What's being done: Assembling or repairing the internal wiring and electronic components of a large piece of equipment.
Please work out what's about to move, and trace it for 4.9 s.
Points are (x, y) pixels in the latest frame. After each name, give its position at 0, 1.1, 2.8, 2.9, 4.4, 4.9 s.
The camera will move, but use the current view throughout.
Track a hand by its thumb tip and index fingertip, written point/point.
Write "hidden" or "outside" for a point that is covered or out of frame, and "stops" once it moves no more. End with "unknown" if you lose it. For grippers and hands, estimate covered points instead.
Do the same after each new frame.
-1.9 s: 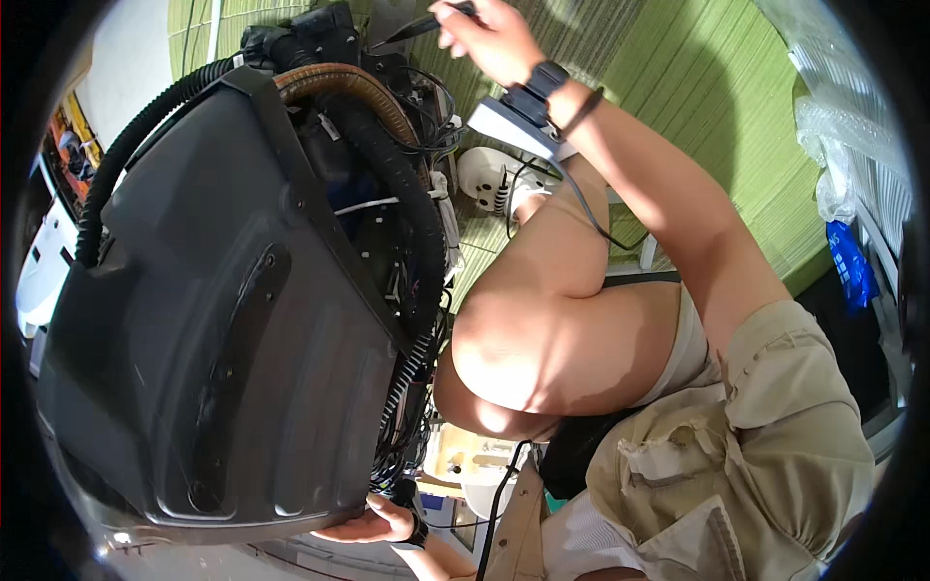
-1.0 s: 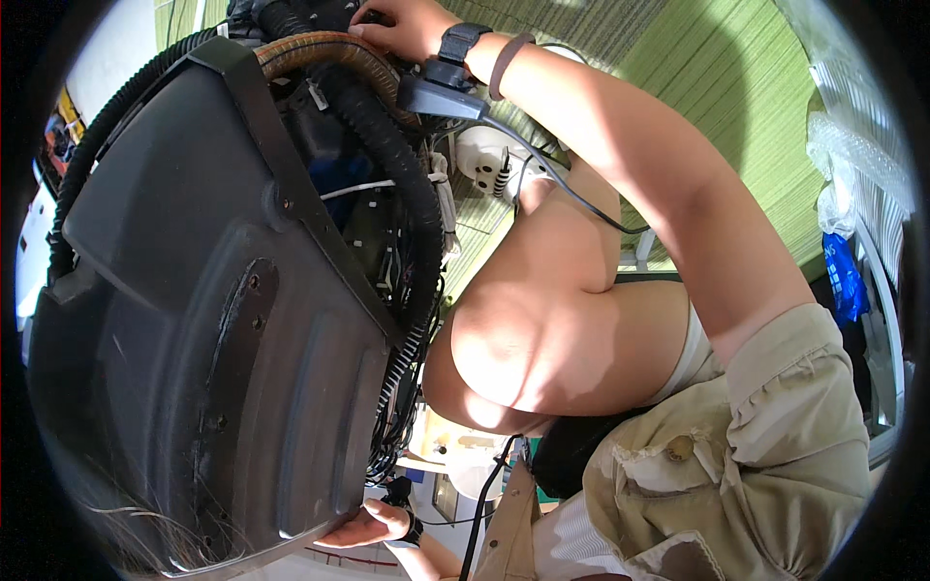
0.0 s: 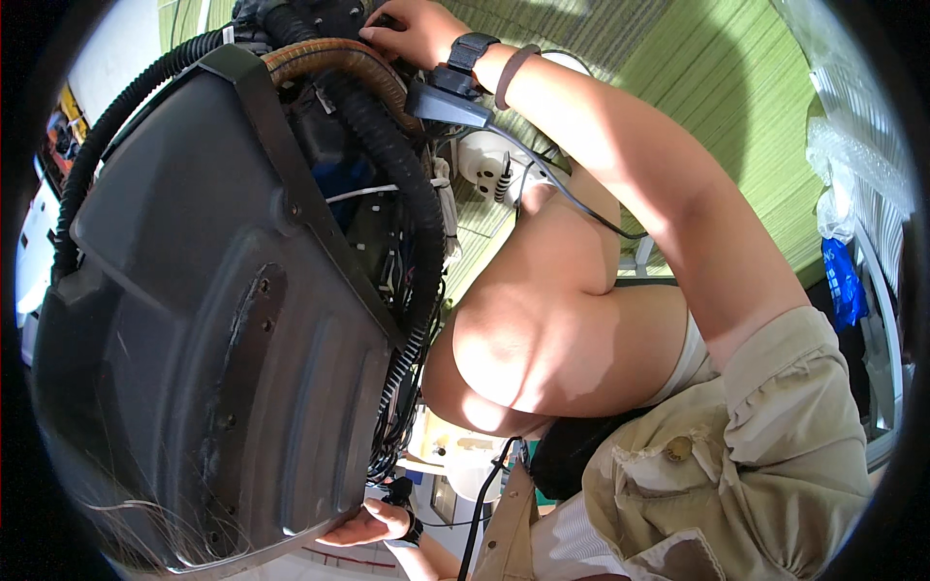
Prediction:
black pen-shaped probe tool: (382, 23) outside outside outside (746, 170) (718, 178)
left hand: (362, 501)/(303, 528) (367, 499)/(308, 519) (490, 482)/(413, 433) (470, 451)/(405, 379) (529, 61)/(547, 42) (526, 70)/(544, 77)
right hand: (358, 35)/(365, 27) outside (623, 10)/outside (629, 6)/(582, 3) (806, 226)/(778, 179) (784, 228)/(756, 180)

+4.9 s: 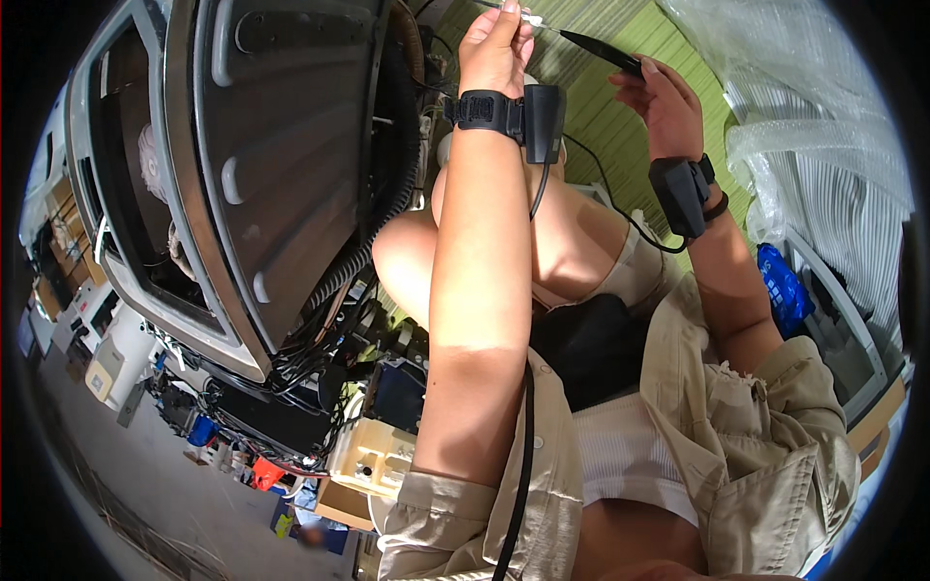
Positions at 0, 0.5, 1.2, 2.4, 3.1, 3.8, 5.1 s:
thin cable with small white connector: (530, 20) (529, 18) (528, 18) (526, 18) (525, 15) (527, 15) (496, 8)
left hand: (508, 14)/(516, 17) (507, 14)/(514, 17) (505, 15)/(514, 16) (502, 15)/(511, 11) (498, 14)/(507, 9) (499, 13)/(506, 9) (476, 17)/(474, 17)
right hand: (649, 65)/(630, 56) (651, 64)/(629, 57) (650, 61)/(629, 59) (628, 81)/(623, 62) (632, 88)/(620, 70) (631, 92)/(619, 73) (645, 83)/(640, 64)

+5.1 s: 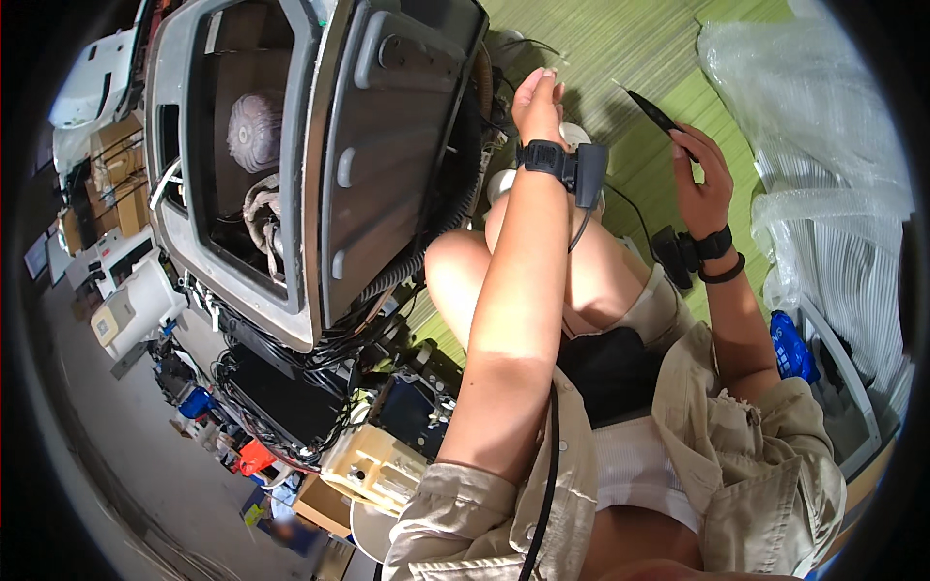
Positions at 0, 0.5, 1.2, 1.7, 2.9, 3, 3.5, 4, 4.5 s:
black pen-shaped probe tool: (657, 116) (680, 147) (693, 176) (689, 167) (561, 189) (550, 199) (542, 183) (533, 183) (532, 196)
left hand: (547, 72)/(544, 70) (387, 273)/(419, 269) (398, 429)/(407, 422) (425, 436)/(430, 430) (414, 406)/(402, 394) (399, 398)/(377, 384) (339, 336)/(270, 313) (372, 310)/(287, 289) (378, 313)/(292, 299)
right hand: (679, 150)/(677, 133) (692, 174)/(692, 157) (715, 191)/(707, 176) (715, 190)/(702, 162) (570, 190)/(550, 192) (563, 196)/(546, 206) (554, 197)/(540, 180) (546, 202)/(530, 187) (553, 215)/(538, 194)

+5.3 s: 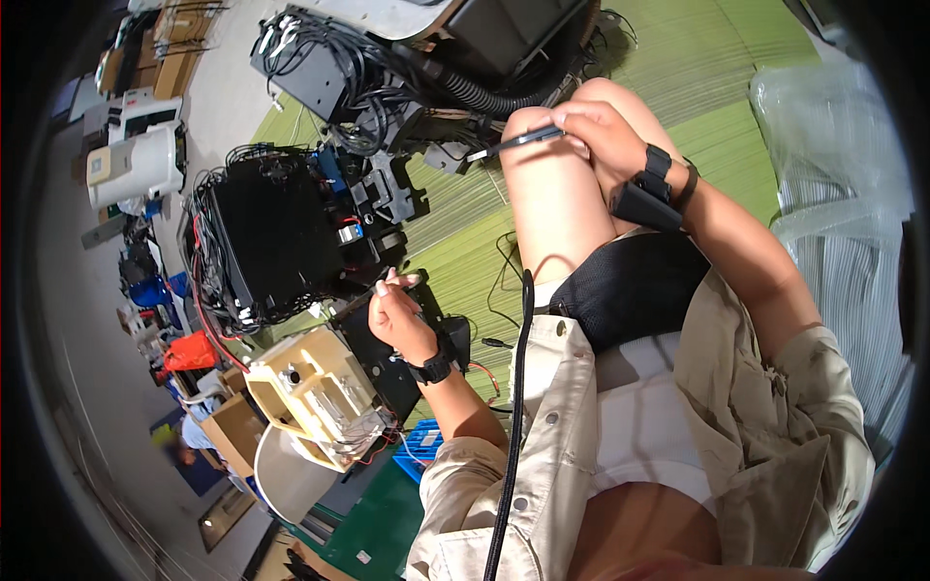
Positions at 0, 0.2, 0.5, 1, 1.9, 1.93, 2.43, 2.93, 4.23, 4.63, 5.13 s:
black pen-shaped probe tool: (529, 138) (530, 153) (533, 151) (490, 41) (474, 71) (474, 72) (490, 80) (491, 85) (472, 108) stops
left hand: (379, 285)/(409, 295) (392, 281)/(418, 286) (400, 274)/(426, 286) (410, 270)/(411, 268) (442, 256)/(424, 243) (443, 256)/(424, 243) (445, 267)/(425, 257) (444, 271)/(422, 260) (452, 160)/(431, 154) (457, 113)/(451, 133) (454, 119)/(444, 124)
right hand: (558, 118)/(536, 126) (557, 130)/(540, 142) (563, 127)/(540, 136) (506, 47)/(485, 39) (493, 68)/(494, 66) (494, 69)/(496, 67) (501, 75)/(506, 79) (498, 78)/(507, 85) (493, 112)/(479, 104) (500, 108)/(492, 106) (492, 113)/(485, 108)

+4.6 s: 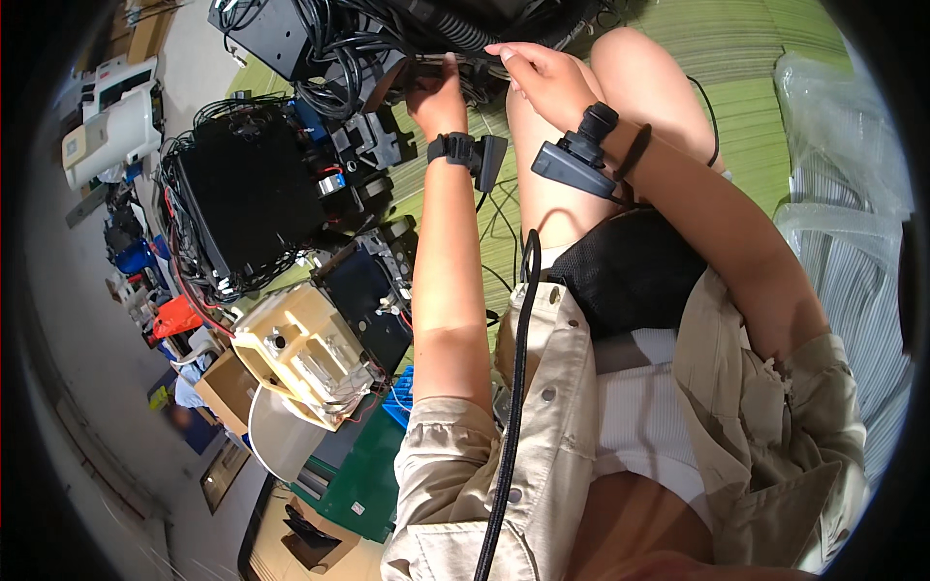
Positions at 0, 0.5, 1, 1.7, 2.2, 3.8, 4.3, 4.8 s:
left hand: (451, 58)/(442, 80) (446, 64)/(435, 69) (440, 68)/(437, 75) (444, 59)/(433, 67) (443, 63)/(437, 73) (442, 72)/(434, 86) stops
right hand: (504, 57)/(494, 53) (494, 61)/(485, 54) (496, 56)/(487, 42) (498, 53)/(492, 46) (500, 52)/(496, 45) (485, 69)/(483, 52) (489, 84)/(488, 69) (487, 78)/(487, 68)

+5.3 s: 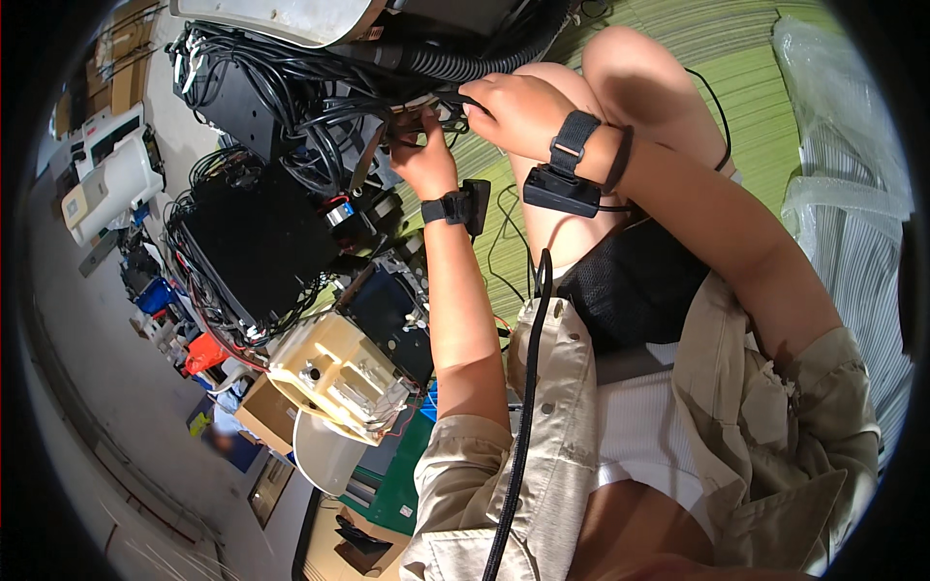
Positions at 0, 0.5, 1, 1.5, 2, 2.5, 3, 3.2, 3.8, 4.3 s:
black pen-shaped probe tool: (452, 97) (468, 111) (462, 101) (462, 101) (482, 120) (483, 117) (489, 121) (483, 119) (479, 114) (493, 105)
left hand: (427, 112)/(421, 114) (426, 109)/(425, 112) (425, 112)/(424, 117) (431, 115)/(425, 115) (441, 204)/(429, 194) (477, 256)/(475, 250) (481, 257)/(479, 252) (483, 256)/(481, 251) (450, 223)/(444, 216) (440, 135)/(415, 126)
right hand: (475, 110)/(471, 92) (486, 120)/(481, 101) (486, 113)/(477, 92) (485, 111)/(477, 91) (492, 128)/(478, 107) (487, 128)/(475, 104) (492, 128)/(480, 105) (487, 131)/(477, 109) (486, 124)/(479, 102) (494, 113)/(484, 92)

